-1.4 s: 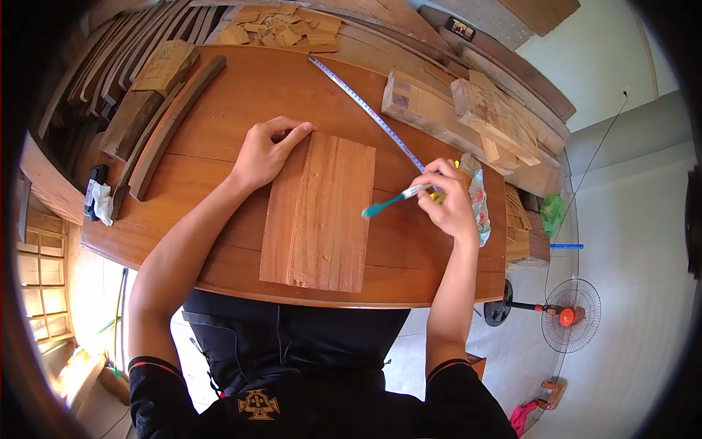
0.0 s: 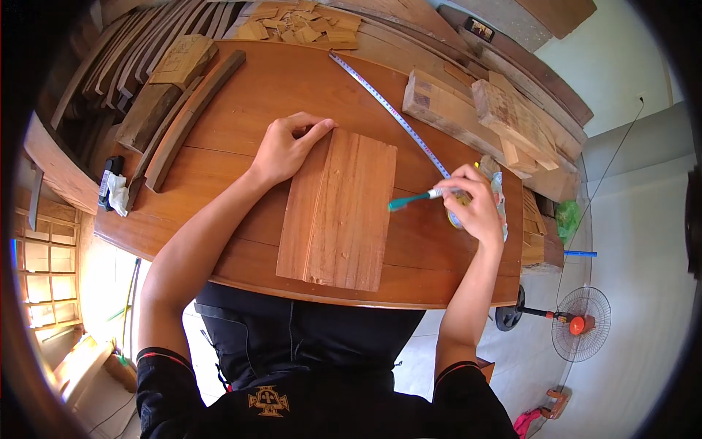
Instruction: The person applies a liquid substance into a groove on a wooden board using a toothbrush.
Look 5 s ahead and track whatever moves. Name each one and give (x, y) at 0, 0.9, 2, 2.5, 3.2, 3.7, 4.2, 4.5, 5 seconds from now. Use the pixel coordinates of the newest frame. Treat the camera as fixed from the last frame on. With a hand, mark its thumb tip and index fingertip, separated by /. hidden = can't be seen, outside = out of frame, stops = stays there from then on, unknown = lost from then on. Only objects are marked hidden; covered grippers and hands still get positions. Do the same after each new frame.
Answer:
teal and white toothbrush: (424, 196) (414, 195) (382, 219) (413, 217) (391, 221) (396, 235) (406, 239) (392, 238) (393, 249)
right hand: (440, 198)/(437, 189) (435, 196)/(432, 186) (401, 218)/(398, 207) (428, 215)/(428, 207) (409, 221)/(404, 210) (415, 231)/(409, 219) (423, 236)/(416, 224) (411, 234)/(405, 222) (413, 247)/(405, 236)

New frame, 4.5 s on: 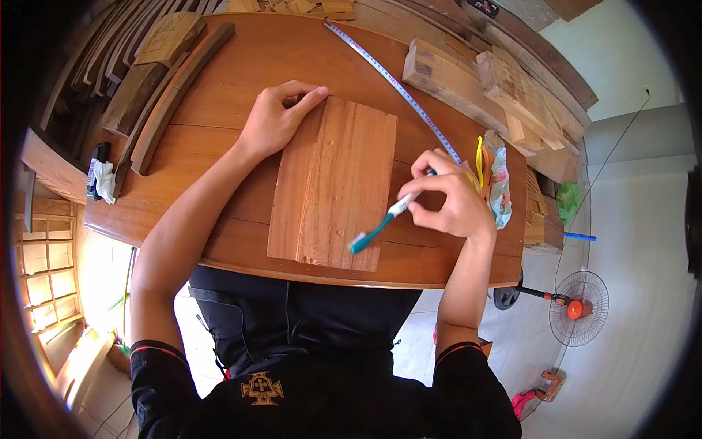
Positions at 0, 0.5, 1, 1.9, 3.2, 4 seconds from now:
teal and white toothbrush: (392, 214) (393, 226) (411, 225) (401, 250) (419, 223) (388, 231)
right hand: (412, 210)/(406, 197) (415, 224)/(406, 211) (428, 226)/(423, 216) (421, 249)/(415, 237) (436, 226)/(428, 212) (407, 228)/(399, 215)

